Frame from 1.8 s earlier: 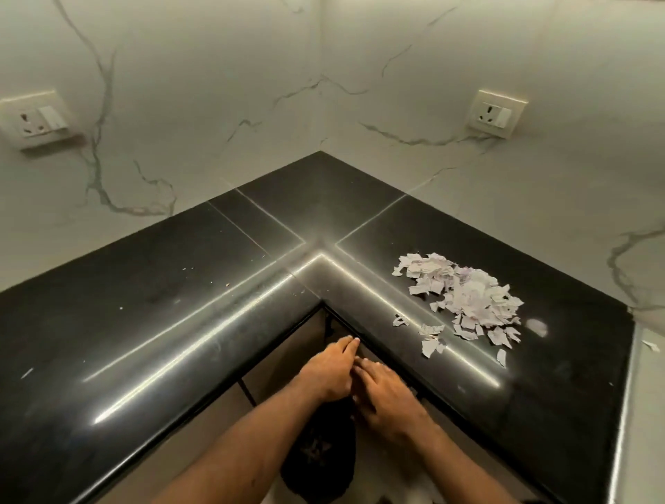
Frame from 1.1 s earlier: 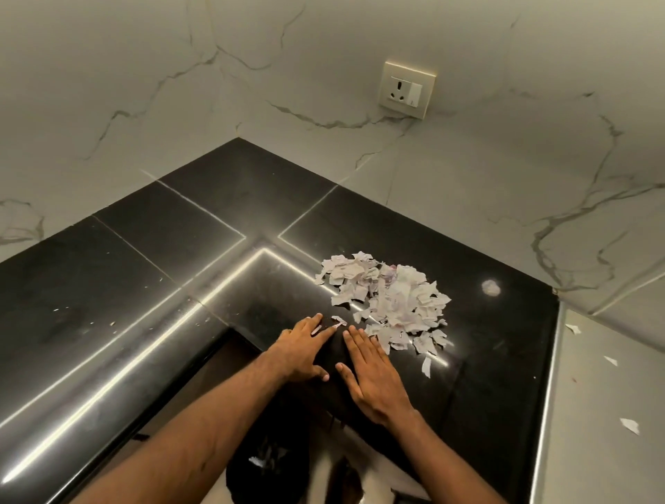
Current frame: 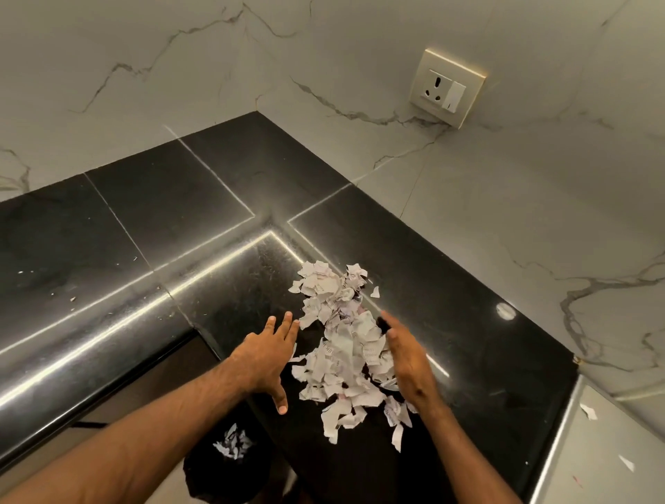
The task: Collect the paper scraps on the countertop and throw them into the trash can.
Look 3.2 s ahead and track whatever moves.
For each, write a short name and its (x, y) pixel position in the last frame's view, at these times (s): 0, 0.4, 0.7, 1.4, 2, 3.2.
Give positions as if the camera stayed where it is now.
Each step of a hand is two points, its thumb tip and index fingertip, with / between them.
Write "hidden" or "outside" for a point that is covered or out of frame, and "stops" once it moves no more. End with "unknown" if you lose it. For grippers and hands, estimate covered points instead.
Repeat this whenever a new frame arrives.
pile of torn white paper scraps: (346, 351) (347, 351) (346, 352) (344, 368) (348, 375) (349, 377)
handful of white paper scraps: hidden hidden hidden hidden (338, 332) (367, 296)
left hand: (286, 409)/(297, 317) (287, 409)/(297, 316) (286, 409)/(292, 315) (292, 389)/(265, 308) (328, 373)/(331, 303) (355, 306)/(360, 313)
right hand: (389, 330)/(383, 310) (366, 266)/(366, 258) (337, 274)/(326, 273) (308, 305)/(302, 296) (349, 366)/(340, 307) (372, 301)/(374, 304)

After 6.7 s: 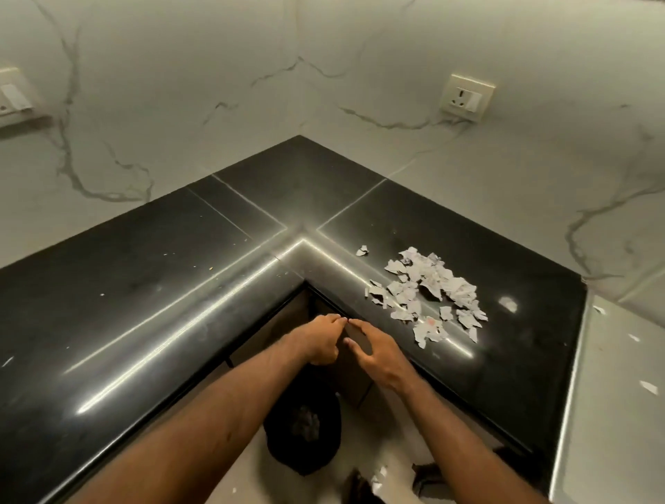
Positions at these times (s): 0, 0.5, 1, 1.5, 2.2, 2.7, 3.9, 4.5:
pile of torn white paper scraps: (428, 294) (428, 294) (428, 294) (442, 285) (450, 285) (432, 297) (442, 292) (445, 291)
left hand: (338, 345)/(348, 314) (370, 322)/(371, 285) (348, 302)/(345, 277) (350, 292)/(357, 274) (378, 309)/(358, 285) (378, 308)/(357, 285) (440, 290)/(418, 275) (435, 290)/(420, 279)
right hand: (347, 339)/(351, 319) (389, 349)/(385, 324) (366, 317)/(360, 297) (371, 283)/(372, 263) (385, 280)/(389, 267) (411, 260)/(410, 250) (460, 285)/(462, 278) (458, 287)/(459, 277)

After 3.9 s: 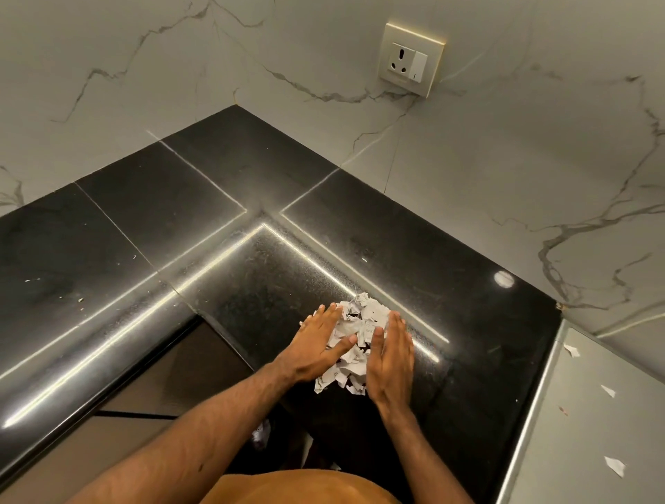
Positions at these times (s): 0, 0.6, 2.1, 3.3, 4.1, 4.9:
pile of torn white paper scraps: (356, 338) (356, 341) (358, 333) (366, 325) stops
handful of white paper scraps: hidden hidden (344, 365) (350, 359) (362, 326) (250, 370)
left hand: (353, 336)/(339, 306) (345, 337)/(338, 313) (337, 382)/(341, 326) (334, 360)/(342, 352) (339, 330)/(351, 326) (188, 400)/(195, 395)
right hand: (379, 329)/(392, 311) (374, 334)/(386, 313) (344, 385)/(358, 335) (358, 367)/(351, 352) (369, 345)/(359, 348) (200, 406)/(203, 403)

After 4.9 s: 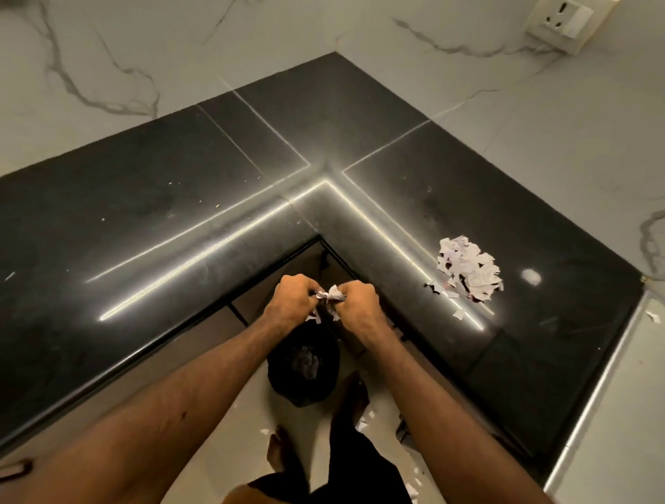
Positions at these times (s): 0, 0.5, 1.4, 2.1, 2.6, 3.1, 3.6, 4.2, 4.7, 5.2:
pile of torn white paper scraps: (468, 270) (468, 270) (468, 270) (468, 270) (468, 270) (457, 266) (433, 291) (452, 294) (452, 292) (451, 287)
handful of white paper scraps: (328, 300) (305, 343) (308, 357) stops
left hand: (316, 300)/(320, 297) (292, 335)/(293, 340) (300, 346)/(295, 343) (339, 320)/(346, 295) (405, 296)/(416, 266) (415, 301)/(415, 254) (417, 297)/(412, 258) (425, 299)/(459, 256) (432, 297)/(460, 262) (443, 293)/(456, 259)
right hand: (331, 304)/(330, 303) (312, 337)/(314, 333) (313, 348)/(313, 340) (362, 306)/(359, 294) (423, 298)/(419, 279) (488, 238)/(484, 225) (463, 263)/(453, 249) (478, 301)/(485, 272) (468, 314)/(484, 268) (458, 305)/(465, 265)

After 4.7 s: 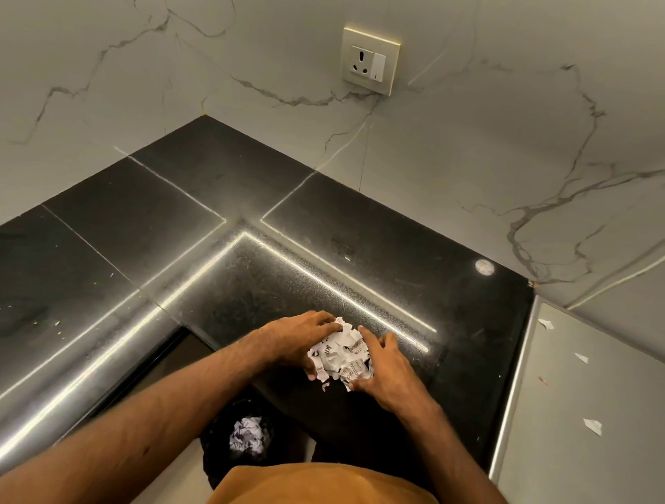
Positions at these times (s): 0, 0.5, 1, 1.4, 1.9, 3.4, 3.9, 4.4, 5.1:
pile of torn white paper scraps: (341, 354) (338, 350) (338, 340) (342, 339) (313, 338) hidden (234, 444) stops
few small white paper bits: hidden hidden hidden hidden hidden (330, 336) (330, 336) (330, 336) (309, 336)
left hand: (314, 371)/(341, 319) (325, 362)/(337, 317) (324, 340)/(330, 334) (325, 336)/(335, 333) (295, 340)/(302, 334) unknown
right hand: (352, 383)/(363, 323) (343, 372)/(345, 323) (345, 348)/(339, 340) (345, 341)/(342, 343) (322, 339)/(315, 339) unknown

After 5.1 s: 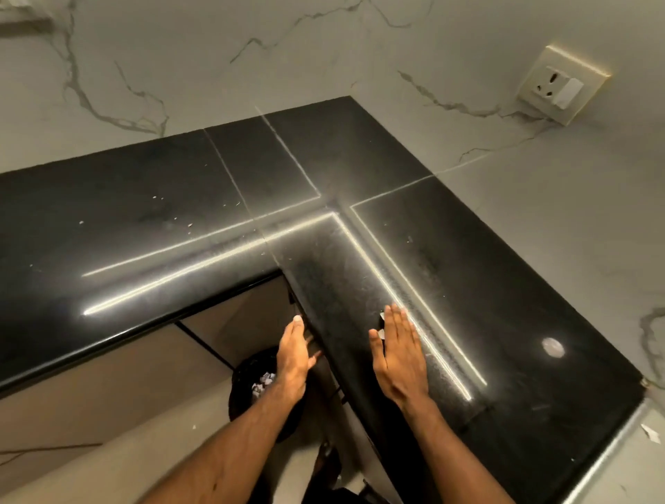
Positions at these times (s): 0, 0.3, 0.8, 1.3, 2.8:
few small white paper bits: (382, 326) (362, 340) (345, 335) (337, 339) (306, 352)
left hand: (299, 320)/(311, 318) (292, 328)/(306, 324) (286, 339)/(308, 322) (287, 337)/(308, 321) (296, 345)/(313, 330)
right hand: (371, 332)/(383, 308) (370, 359)/(388, 323) (340, 349)/(356, 318) (345, 370)/(370, 335) (331, 364)/(330, 332)

